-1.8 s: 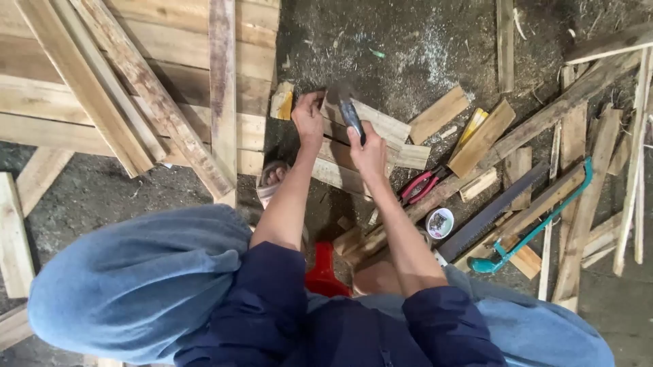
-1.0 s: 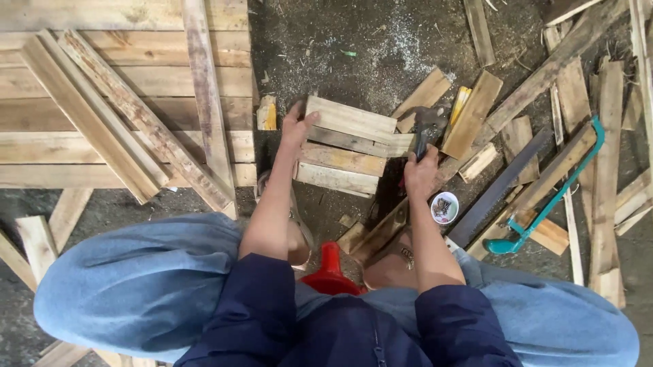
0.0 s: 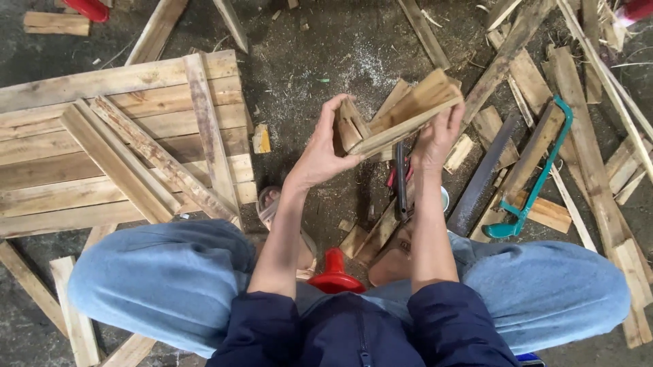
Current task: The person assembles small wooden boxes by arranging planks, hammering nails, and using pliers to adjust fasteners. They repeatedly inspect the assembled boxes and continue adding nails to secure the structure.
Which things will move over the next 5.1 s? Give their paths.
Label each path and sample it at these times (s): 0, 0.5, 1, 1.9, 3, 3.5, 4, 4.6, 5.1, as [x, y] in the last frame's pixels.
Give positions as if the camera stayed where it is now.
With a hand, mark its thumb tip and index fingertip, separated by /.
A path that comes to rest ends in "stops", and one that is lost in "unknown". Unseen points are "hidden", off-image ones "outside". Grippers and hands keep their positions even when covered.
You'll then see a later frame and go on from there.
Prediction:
small wooden box: [400, 117] [393, 129] [342, 126] [335, 129] [318, 105] [335, 108] [353, 120] [332, 92] [323, 92]
left hand: [365, 158]/[353, 95] [353, 142]/[325, 74] [311, 142]/[277, 80] [304, 142]/[287, 92] [274, 123]/[256, 78] [316, 98]/[294, 71] [352, 127]/[354, 112] [327, 94]/[291, 65] [324, 128]/[307, 97]
right hand: [442, 99]/[452, 85] [464, 103]/[468, 84] [372, 149]/[411, 85] [356, 155]/[384, 113] [347, 143]/[378, 101] [336, 138]/[373, 107] [339, 128]/[375, 99] [329, 137]/[367, 110] [328, 145]/[344, 136]

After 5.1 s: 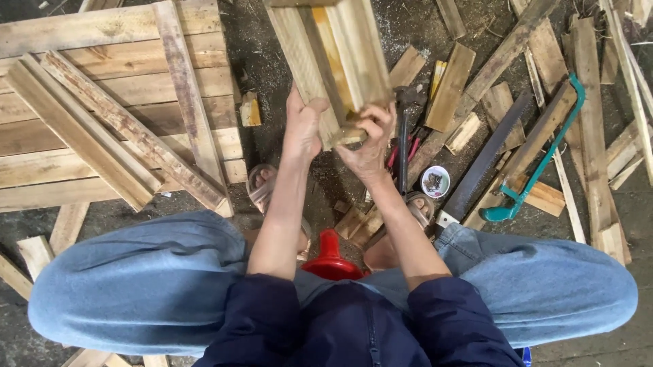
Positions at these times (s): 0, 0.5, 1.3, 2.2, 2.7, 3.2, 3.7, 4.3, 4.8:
small wooden box: [332, 63] [301, 75] [305, 86] [292, 66] [289, 60] [293, 76] [314, 79] [326, 91] [327, 85]
claw hammer: [403, 141] [396, 131] [400, 134] [448, 90] [465, 75] [465, 75] [465, 75] [457, 76] [433, 83]
short tan plank: [406, 68] [406, 68] [406, 68] [406, 68] [406, 68] [356, 108] stops
left hand: [332, 108]/[310, 67] [302, 111]/[283, 82] [311, 139]/[308, 123] [313, 117]/[314, 115] [312, 109]/[303, 94] [316, 131]/[314, 123] [333, 128]/[313, 115] [330, 126]/[311, 108] [334, 130]/[308, 100]
right hand: [336, 128]/[356, 121] [384, 162]/[404, 147] [390, 142]/[394, 148] [443, 105]/[441, 110] [416, 77]/[440, 34] [354, 117]/[380, 89] [419, 124]/[448, 102] [455, 119]/[471, 106] [425, 113]/[427, 118]

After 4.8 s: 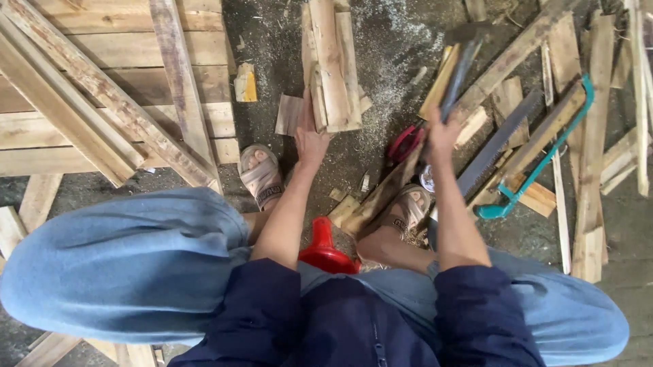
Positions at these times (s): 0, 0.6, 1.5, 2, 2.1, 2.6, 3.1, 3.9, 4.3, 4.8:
small wooden box: [332, 66] [333, 66] [333, 72] [335, 72] [337, 74] [345, 78] [344, 80] [315, 70] [291, 76] [308, 67]
claw hammer: [455, 82] [354, 176] [356, 168] [362, 167] [361, 168] [353, 173] [359, 169] [388, 149] [368, 148] hidden
left hand: [335, 116]/[309, 81] [328, 118]/[304, 82] [324, 123]/[305, 83] [340, 115]/[306, 84] [331, 119]/[308, 84] [338, 120]/[313, 88] [337, 112]/[314, 84] [309, 95]/[313, 107] [293, 99]/[293, 100] [309, 88]/[300, 98]
right hand: [433, 106]/[433, 111] [368, 176]/[368, 189] [363, 176]/[361, 182] [367, 176]/[366, 185] [366, 176]/[364, 183] [358, 177]/[357, 183] [358, 172]/[358, 174] [371, 161]/[377, 160] [356, 168]/[368, 161] [368, 123]/[366, 110]

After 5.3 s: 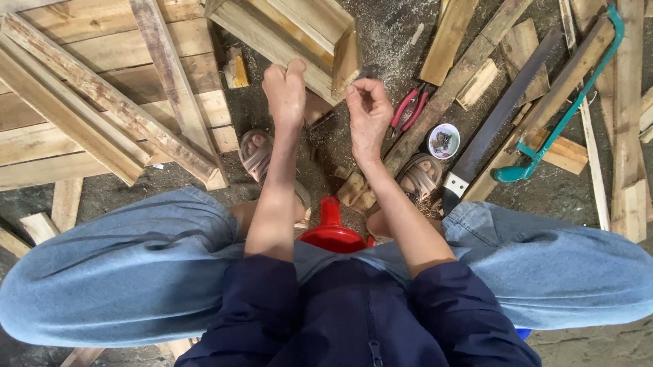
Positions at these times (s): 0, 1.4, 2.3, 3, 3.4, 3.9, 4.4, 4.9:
small wooden box: [291, 43] [342, 48] [347, 48] [347, 59] [345, 51] [343, 55] [339, 56] [304, 37]
claw hammer: hidden [378, 126] [344, 123] [343, 121] [345, 117] [342, 117] [342, 116] [363, 113]
left hand: [297, 67]/[293, 83] [313, 102]/[300, 66] [314, 98]/[302, 66] [316, 106]/[307, 66] [316, 104]/[305, 64] [316, 96]/[308, 65] [315, 93]/[306, 58] [298, 59]/[307, 75]
right hand: [345, 90]/[350, 86] [365, 135]/[366, 137] [346, 133]/[346, 146] [343, 124]/[342, 131] [347, 128]/[348, 137] [344, 126]/[346, 132] [343, 120]/[349, 134] [360, 124]/[369, 116]

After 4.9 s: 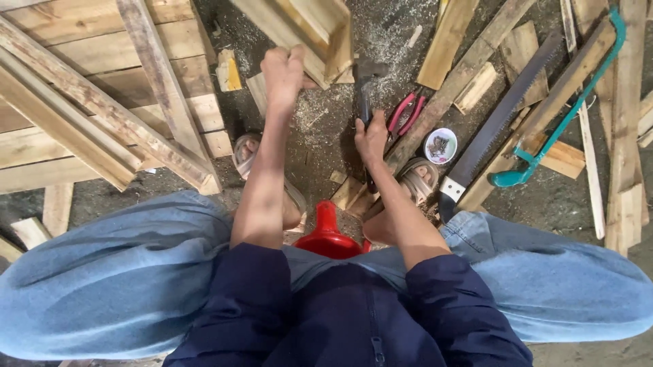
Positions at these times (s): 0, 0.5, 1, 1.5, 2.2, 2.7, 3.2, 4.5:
small wooden box: [304, 33] [291, 27] [276, 24] [272, 43] [301, 28] [321, 48] [321, 58] [328, 58]
claw hammer: [364, 110] [365, 123] [366, 141] stops
red-handled pliers: [407, 112] [407, 112] [407, 112] [413, 98] [425, 78] [383, 86] [375, 83] [403, 57]
left hand: [298, 55]/[307, 72] [310, 54]/[313, 67] [296, 62]/[311, 69] [274, 71]/[292, 75] [295, 54]/[308, 70] [306, 57]/[313, 75] [350, 69]/[345, 65] [353, 77]/[342, 66]
right hand: [361, 122]/[370, 114] [350, 76]/[359, 55] [393, 101]/[419, 84] [398, 109]/[428, 84] [425, 76]/[429, 54] [376, 78]/[374, 66] [373, 72]/[372, 65] [441, 47]/[410, 22]

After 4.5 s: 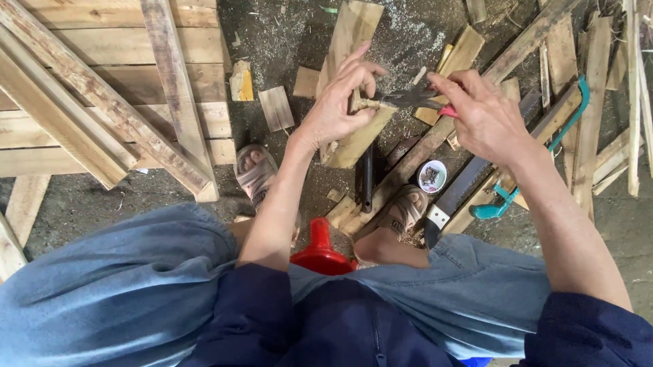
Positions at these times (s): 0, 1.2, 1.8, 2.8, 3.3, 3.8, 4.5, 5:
small wooden box: [352, 92] [344, 127] [342, 129] [342, 127] [347, 104] [382, 111] [411, 135] [396, 124]
red-handled pliers: [420, 101] [419, 133] [400, 118] [405, 139] [444, 141] [473, 165] [501, 184] [487, 175]
left hand: [372, 112]/[365, 102] [361, 87]/[370, 89] [353, 94]/[353, 102] [356, 84]/[356, 90] [363, 104]/[322, 40] [366, 133]/[401, 52] [388, 155]/[450, 94] [389, 140]/[444, 79]
right hand: [456, 99]/[431, 72] [417, 147]/[403, 139] [438, 131]/[400, 98] [408, 148]/[408, 134] [427, 121]/[405, 104] [418, 151]/[414, 148] [473, 157]/[482, 100] [464, 153]/[474, 97]

